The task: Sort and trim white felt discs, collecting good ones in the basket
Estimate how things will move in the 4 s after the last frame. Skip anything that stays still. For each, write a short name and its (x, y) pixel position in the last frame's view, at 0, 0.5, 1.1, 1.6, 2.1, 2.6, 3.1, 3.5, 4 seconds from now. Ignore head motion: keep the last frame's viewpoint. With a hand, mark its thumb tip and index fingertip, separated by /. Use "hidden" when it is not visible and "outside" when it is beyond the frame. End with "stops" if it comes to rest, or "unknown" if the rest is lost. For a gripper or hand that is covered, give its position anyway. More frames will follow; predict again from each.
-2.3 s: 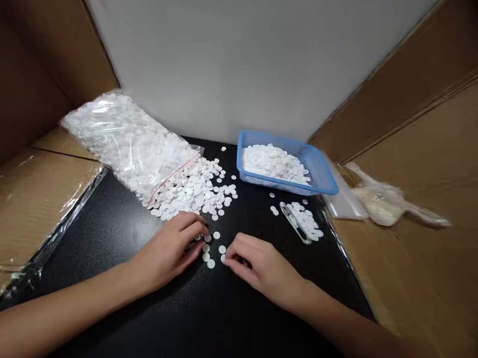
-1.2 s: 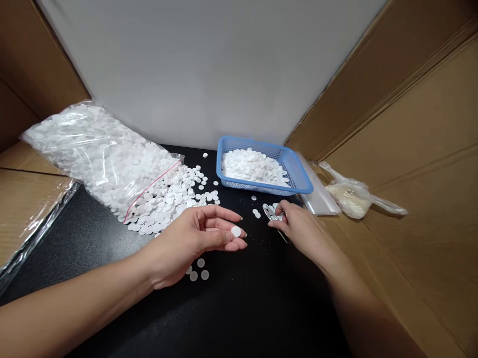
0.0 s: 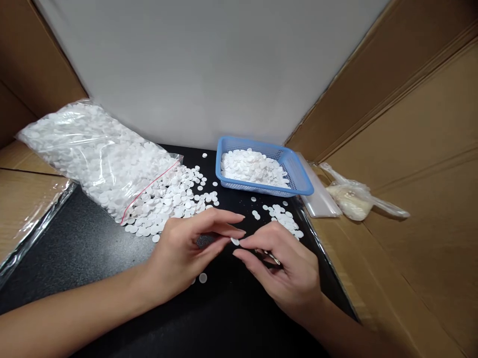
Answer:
metal thread snips: (265, 256) (290, 210) (266, 222) (241, 235) stops
left hand: (231, 238)/(241, 220) (189, 263)/(204, 260) (186, 339)/(203, 272) (153, 248)/(152, 246) (158, 246)/(157, 256) (159, 240)/(162, 249) (166, 251)/(167, 256) (158, 244)/(161, 249) (168, 254)/(167, 263)
right hand: (242, 246)/(240, 254) (274, 211)/(284, 219) (219, 230)/(211, 222) (183, 246)/(183, 253) (198, 242)/(206, 249) (203, 243)/(205, 246) (203, 244)/(200, 246) (204, 246)/(202, 252) (197, 242)/(188, 251)

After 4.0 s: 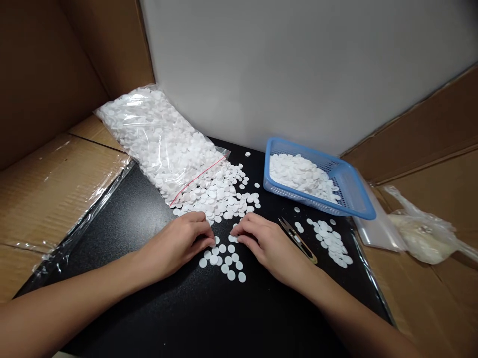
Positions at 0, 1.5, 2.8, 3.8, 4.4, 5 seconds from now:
left hand: (213, 239)/(211, 246) (216, 247)/(210, 256) (208, 222)/(208, 231) (204, 227)/(206, 229) (212, 232)/(207, 234) (223, 229)/(226, 228)
right hand: (239, 234)/(231, 240) (221, 225)/(220, 225) (238, 224)/(236, 231) (234, 220)/(230, 219) (227, 233)/(231, 242) (243, 238)/(233, 237)

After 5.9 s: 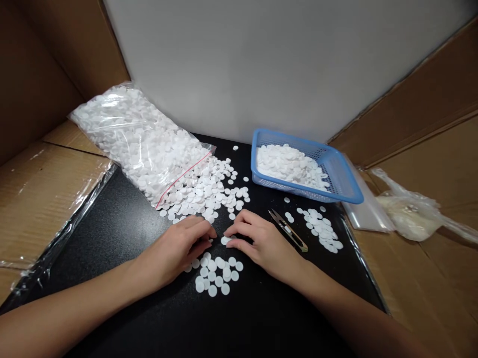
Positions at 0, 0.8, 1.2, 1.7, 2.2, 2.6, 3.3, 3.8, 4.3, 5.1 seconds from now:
metal thread snips: (288, 231) (288, 231) (288, 231) (288, 231) (288, 231) (288, 231) (288, 231) (302, 215) (278, 236) (269, 241)
white felt disc: hidden (235, 226) (234, 226) (243, 231) (252, 236) (257, 239) hidden hidden (252, 236) (253, 235)
left hand: (207, 239)/(213, 244) (205, 237)/(214, 238) (205, 235)/(213, 234) (210, 225)/(198, 244) (241, 226)/(245, 237) (254, 231)/(248, 243) (224, 233)/(222, 231) (254, 230)/(248, 226) (261, 240)/(254, 210) (263, 238)/(258, 203)
right hand: (229, 240)/(225, 237) (233, 225)/(233, 223) (233, 225)/(233, 223) (239, 242)/(240, 241) (253, 233)/(253, 230) (258, 236)/(262, 236) (297, 213)/(301, 218) (298, 218)/(291, 217) (274, 237)/(256, 208) (269, 246)/(253, 220)

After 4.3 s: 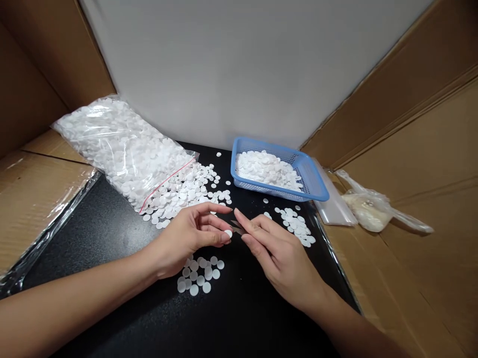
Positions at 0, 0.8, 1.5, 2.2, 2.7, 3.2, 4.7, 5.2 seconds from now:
metal thread snips: (238, 228) (234, 235) (235, 235) (254, 217) (261, 211) (271, 227) stops
left hand: (235, 238)/(231, 212) (236, 235)/(234, 205) (235, 237)/(234, 203) (234, 238)/(236, 199) (199, 253)/(200, 253) (185, 245)/(191, 248) (184, 236)/(183, 239) (186, 237)/(190, 244)
right hand: (246, 234)/(232, 209) (243, 242)/(229, 220) (245, 243)/(229, 221) (248, 240)/(231, 220) (264, 212)/(263, 206) (221, 241)/(219, 246) (206, 251)/(198, 260) (200, 246)/(193, 246)

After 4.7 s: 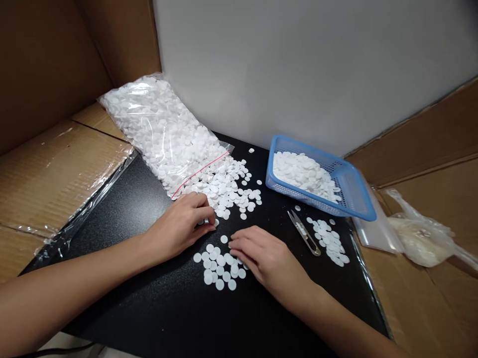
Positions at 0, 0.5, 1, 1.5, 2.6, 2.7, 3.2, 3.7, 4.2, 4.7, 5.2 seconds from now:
metal thread snips: (304, 233) (304, 233) (304, 233) (307, 219) (316, 230) (316, 231) (317, 229) (320, 231) (318, 229) (319, 230) (324, 235)
left hand: (212, 224)/(211, 227) (215, 225)/(218, 233) (255, 233)/(267, 230) (321, 230)/(315, 228) (317, 226)/(316, 231) (320, 227)/(316, 232) (319, 228)/(318, 234) (320, 230)/(318, 234) (325, 228)/(316, 230) (327, 228)/(319, 233) (321, 230)/(320, 234)
right hand: (237, 243)/(227, 250) (229, 237)/(222, 236) (271, 231)/(261, 233) (311, 219)/(305, 214) (324, 238)/(312, 215) (325, 239)/(311, 216) (325, 239)/(314, 216) (328, 239)/(315, 217) (328, 239)/(314, 218) (327, 239)/(314, 219) (331, 240)/(318, 218)

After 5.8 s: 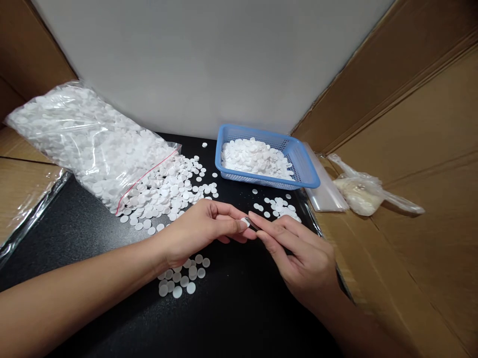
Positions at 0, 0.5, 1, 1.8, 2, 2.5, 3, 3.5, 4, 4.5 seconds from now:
metal thread snips: (253, 225) (268, 207) (271, 213) (262, 228) stops
left hand: (250, 226)/(257, 229) (251, 224)/(254, 225) (176, 247)/(175, 257) (151, 241)/(155, 240) (160, 241)/(158, 248) (153, 245)/(147, 252) (142, 238)/(146, 241) (137, 227)/(148, 230) (141, 263)/(155, 262) (149, 292)/(175, 286)
right hand: (264, 230)/(249, 212) (270, 210)/(263, 199) (264, 210)/(268, 212) (172, 248)/(169, 251) (175, 247)/(172, 249) (175, 245)/(172, 249) (178, 242)/(174, 250) (180, 231)/(160, 235) (173, 254)/(143, 255) (185, 252)/(172, 260)

